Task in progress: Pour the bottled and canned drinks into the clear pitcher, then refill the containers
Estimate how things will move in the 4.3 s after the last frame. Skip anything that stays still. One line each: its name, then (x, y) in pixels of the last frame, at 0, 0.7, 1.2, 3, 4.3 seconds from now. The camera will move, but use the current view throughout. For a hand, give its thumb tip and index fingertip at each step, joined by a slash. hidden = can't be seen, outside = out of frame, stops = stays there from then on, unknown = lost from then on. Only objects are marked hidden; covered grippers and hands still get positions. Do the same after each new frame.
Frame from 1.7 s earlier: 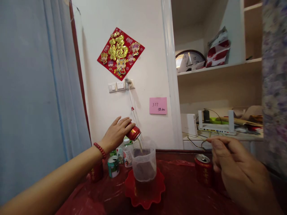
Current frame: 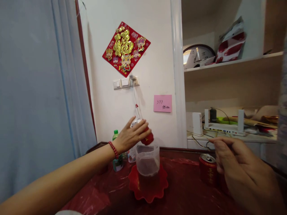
red drink can: (144, 134) (118, 140) (115, 145) (119, 151) (119, 151)
red drink can: (208, 169) (208, 169) (208, 169) (205, 162) (134, 131)
left hand: (141, 133)/(150, 133) (124, 144)/(121, 135) (121, 148)/(117, 142) (220, 179)/(208, 159) (132, 138)/(134, 128)
right hand: (214, 142)/(210, 144) (212, 142)/(208, 146) (204, 145)/(204, 147) outside/(278, 130) (245, 133)/(237, 136)

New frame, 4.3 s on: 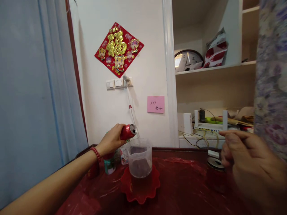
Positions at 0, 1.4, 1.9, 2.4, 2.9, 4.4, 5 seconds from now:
red drink can: (127, 132) (129, 132) (131, 132) (132, 131) (133, 131) (136, 137) (136, 133)
left hand: (125, 140)/(128, 129) (121, 134)/(130, 126) (122, 131)/(133, 126) (123, 129)/(136, 126) (126, 128)/(137, 126) (133, 137)/(143, 134) (133, 131)/(142, 130)
right hand: (226, 132)/(220, 135) (221, 134)/(216, 136) (219, 135)/(215, 137) unknown

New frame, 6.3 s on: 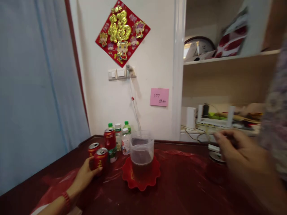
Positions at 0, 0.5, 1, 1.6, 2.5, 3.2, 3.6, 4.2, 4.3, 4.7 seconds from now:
red can with black rim: (216, 167) (215, 164) (210, 157) (158, 181) (123, 133) (127, 131) (131, 130) (137, 125) stops

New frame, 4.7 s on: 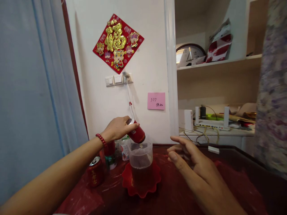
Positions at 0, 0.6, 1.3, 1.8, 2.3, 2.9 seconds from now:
red can with black rim: (135, 131) (135, 132) (135, 133) (136, 134) (136, 135) (135, 120)
left hand: (139, 124)/(129, 127) (139, 125)/(129, 128) (140, 126)/(130, 129) (140, 126)/(129, 130) (141, 127)/(130, 131) (135, 114)/(127, 117)

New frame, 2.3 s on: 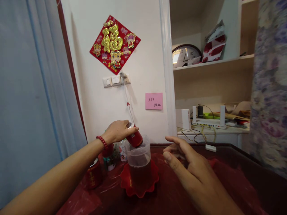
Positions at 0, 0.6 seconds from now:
red can with black rim: (133, 136) (132, 121)
left hand: (138, 127)/(128, 131) (132, 114)/(125, 118)

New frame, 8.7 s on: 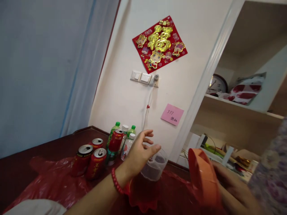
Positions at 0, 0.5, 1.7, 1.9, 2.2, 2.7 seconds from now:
orange pitcher lid: (204, 179) (160, 147) (155, 153) (154, 154) stops
left hand: (162, 149)/(153, 134) (161, 187)/(140, 147) (157, 182)/(151, 146) stops
right hand: (202, 169)/(194, 161) (160, 144)/(158, 145) (156, 153)/(151, 156) (156, 154)/(150, 156) stops

